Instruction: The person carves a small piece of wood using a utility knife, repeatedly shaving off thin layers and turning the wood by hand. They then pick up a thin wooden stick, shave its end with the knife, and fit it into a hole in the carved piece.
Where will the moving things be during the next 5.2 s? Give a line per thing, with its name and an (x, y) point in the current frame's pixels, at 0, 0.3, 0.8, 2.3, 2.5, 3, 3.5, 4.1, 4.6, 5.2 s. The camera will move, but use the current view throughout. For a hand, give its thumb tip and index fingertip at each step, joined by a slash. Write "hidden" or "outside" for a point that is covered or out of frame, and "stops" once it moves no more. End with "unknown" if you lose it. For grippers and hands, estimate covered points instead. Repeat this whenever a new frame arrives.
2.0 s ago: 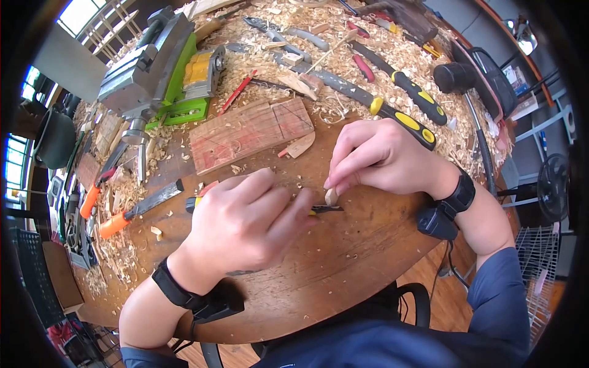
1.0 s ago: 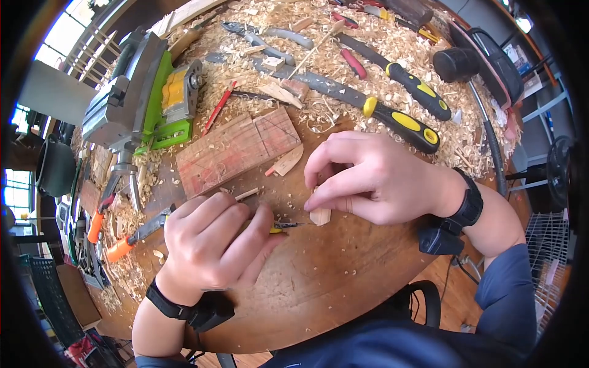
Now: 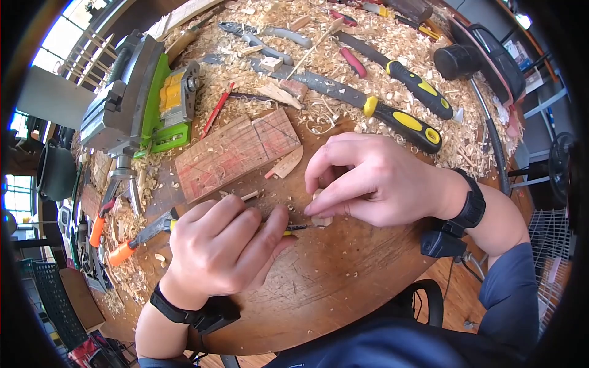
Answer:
yellow and black utility knife: (287, 230) (291, 229) (296, 230) (285, 235) (288, 235) (300, 234) (277, 228) (285, 228) (304, 223) (309, 221)
small carved wood piece: (322, 218) (322, 218) (320, 218) (320, 220) (320, 220) (319, 220) (322, 218) (333, 214) (335, 212) (334, 203)
left hand: (277, 243)/(276, 212) (277, 243)/(276, 212) (282, 240)/(284, 212) (273, 244)/(272, 216) (273, 244)/(274, 219) (280, 246)/(286, 219) (274, 236)/(260, 217) (274, 238)/(265, 217) (291, 234)/(289, 210) (293, 235)/(303, 202)
right hand: (326, 217)/(321, 214) (326, 216)/(321, 214) (326, 216)/(319, 213) (324, 217)/(316, 215) (325, 217)/(317, 215) (325, 216)/(314, 215) (330, 215)/(317, 210) (344, 210)/(337, 208) (346, 202)/(338, 207) (348, 207)/(337, 211)

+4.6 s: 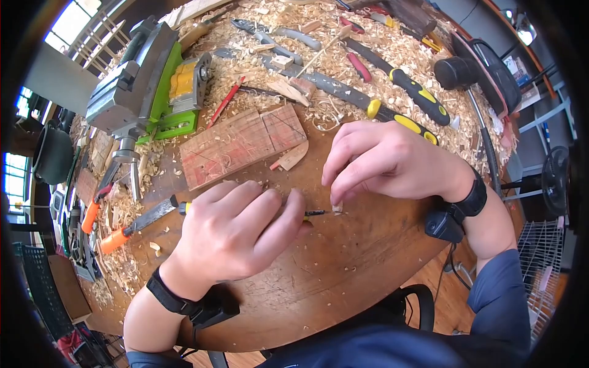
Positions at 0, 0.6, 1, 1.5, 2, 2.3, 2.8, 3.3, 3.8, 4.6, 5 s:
yellow and black utility knife: (306, 214) (311, 213) (309, 215) (311, 215) (318, 216) (314, 216) (321, 216) (329, 218) (310, 221) (303, 223) (314, 222)
left hand: (292, 225)/(294, 200) (294, 227)/(307, 193) (296, 224)/(304, 193) (294, 225)/(302, 194) (298, 229)/(309, 198) (296, 229)/(305, 197) (298, 229)/(308, 200) (297, 232)/(310, 203) (288, 230)/(297, 202) (291, 231)/(292, 203) (294, 230)/(299, 205)
right hand: (347, 196)/(341, 199) (350, 200)/(339, 203) (343, 200)/(339, 201) (340, 204)/(333, 202) (339, 203)/(330, 201) (340, 204)/(332, 201) (341, 202)/(331, 201) (338, 204)/(330, 202) (338, 204)/(329, 202) (335, 204)/(329, 201) (333, 205)/(328, 201)

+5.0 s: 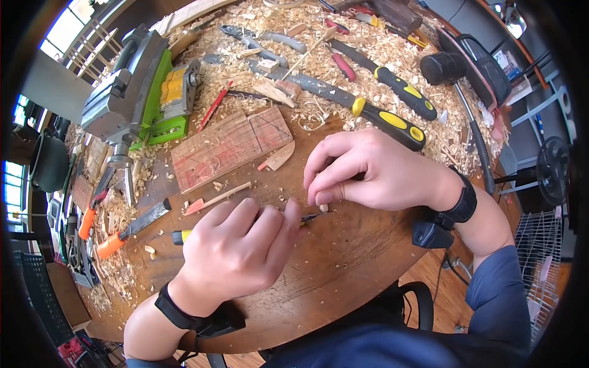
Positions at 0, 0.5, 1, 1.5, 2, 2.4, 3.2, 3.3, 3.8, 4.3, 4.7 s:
yellow and black utility knife: (303, 220) (303, 220) (263, 206) (266, 208) (271, 211) (265, 199) (252, 193) (250, 200) (270, 209) (277, 211) (279, 213)
small carved wood piece: (324, 206) (323, 206) (330, 173) (322, 175) (317, 192) (317, 184) (310, 175) (312, 172) (302, 155) (303, 164) (304, 169)
left hand: (285, 229)/(287, 203) (284, 232)/(286, 205) (260, 213)/(250, 189) (263, 215)/(252, 191) (268, 217)/(256, 194) (261, 210)/(249, 185) (244, 214)/(236, 164) (248, 219)/(233, 156) (269, 232)/(253, 165) (280, 236)/(262, 173) (280, 238)/(264, 175)
right hand: (321, 202)/(316, 199) (319, 201)/(314, 198) (318, 165)/(320, 163) (321, 181)/(319, 169) (324, 192)/(319, 184) (321, 187)/(319, 179) (316, 188)/(295, 172) (312, 188)/(292, 169) (292, 203)/(286, 160) (290, 206)/(286, 172) (289, 208)/(288, 176)

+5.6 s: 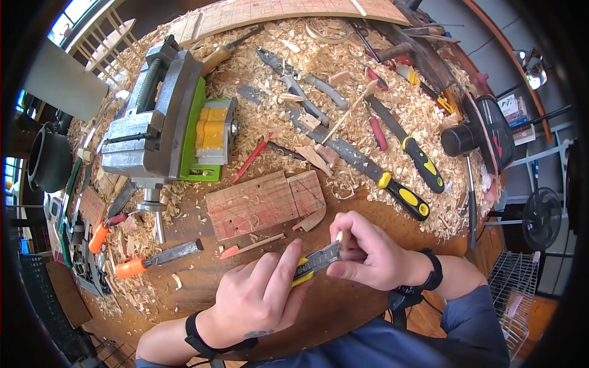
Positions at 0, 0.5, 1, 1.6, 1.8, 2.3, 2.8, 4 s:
yellow and black utility knife: (305, 268) (310, 270) (307, 267) (313, 275) stops
small carved wood piece: (343, 239) (336, 241) (338, 244) (338, 247) (338, 249) (337, 246) (341, 251) (339, 253)
right hand: (324, 276)/(326, 241) (324, 278)/(321, 239) (321, 275)/(322, 241) (325, 283)/(321, 245) (326, 285)/(324, 249) (326, 284)/(322, 247) (329, 290)/(326, 257) (330, 291)/(324, 255)

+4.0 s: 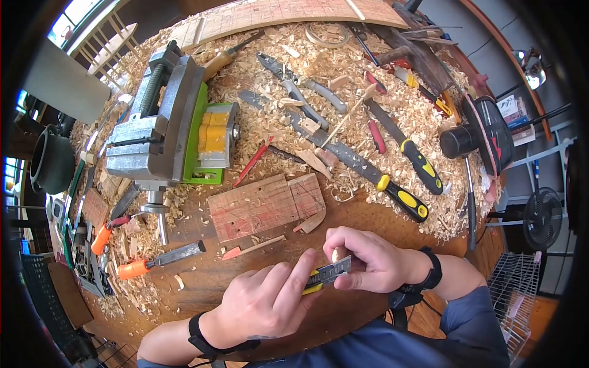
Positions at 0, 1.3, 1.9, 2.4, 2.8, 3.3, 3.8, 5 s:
right hand: (330, 291)/(324, 256) (329, 281)/(318, 247) (328, 285)/(325, 249) (326, 280)/(321, 245) (325, 280)/(325, 250) (325, 280)/(319, 245) (331, 289)/(325, 253) (332, 299)/(329, 260)

